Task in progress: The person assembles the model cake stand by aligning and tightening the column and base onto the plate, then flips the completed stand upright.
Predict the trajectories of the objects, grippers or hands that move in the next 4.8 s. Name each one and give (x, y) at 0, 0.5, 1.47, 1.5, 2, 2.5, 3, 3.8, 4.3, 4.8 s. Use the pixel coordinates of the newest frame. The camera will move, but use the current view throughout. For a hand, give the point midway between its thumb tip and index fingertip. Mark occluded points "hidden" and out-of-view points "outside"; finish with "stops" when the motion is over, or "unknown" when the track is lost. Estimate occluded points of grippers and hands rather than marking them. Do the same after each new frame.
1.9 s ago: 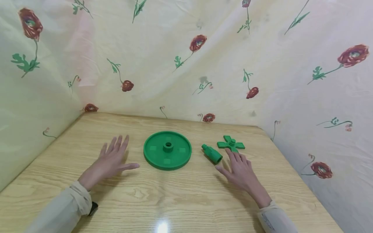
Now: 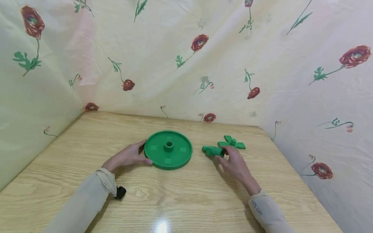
green cylindrical column: (213, 151) (207, 142) (180, 136) (180, 136) (176, 137) (172, 138) stops
right hand: (225, 151) (217, 142) (189, 133) (188, 133) (183, 133) (179, 132) (177, 131) stops

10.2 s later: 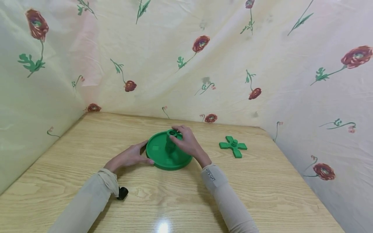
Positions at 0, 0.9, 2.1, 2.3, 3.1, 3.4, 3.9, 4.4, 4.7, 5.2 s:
right hand: (177, 132) (177, 132) (177, 132) (177, 132) (177, 131) (177, 132) (177, 132) (187, 133) (197, 134) (216, 135)

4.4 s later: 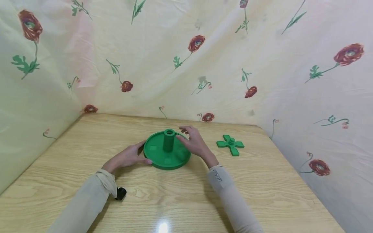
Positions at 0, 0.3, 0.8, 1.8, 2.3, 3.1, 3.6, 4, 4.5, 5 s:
green cross-shaped base: (231, 144) (231, 144) (231, 144) (231, 144) (231, 144) (230, 144) (231, 145) (230, 146) (225, 141) (217, 134)
right hand: (184, 132) (194, 133) (213, 134) (241, 138) (245, 141) (245, 144) (245, 148) (245, 148) (241, 143) (233, 137)

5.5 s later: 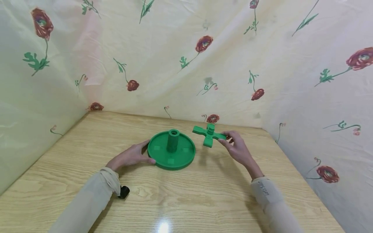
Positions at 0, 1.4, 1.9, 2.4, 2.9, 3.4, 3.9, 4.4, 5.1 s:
green cross-shaped base: (210, 135) (191, 128) (187, 126) (176, 128) stops
right hand: (226, 138) (207, 135) (204, 132) (193, 132) (190, 133) (190, 135) (190, 136) (188, 139) (193, 135)

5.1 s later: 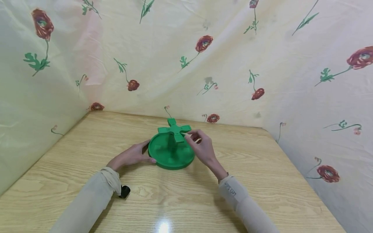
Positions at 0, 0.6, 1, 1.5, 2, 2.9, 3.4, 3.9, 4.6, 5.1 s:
right hand: (193, 135) (195, 127) (195, 130) (194, 133) (194, 135) (191, 139) (197, 134) (195, 128) (194, 130) (194, 133)

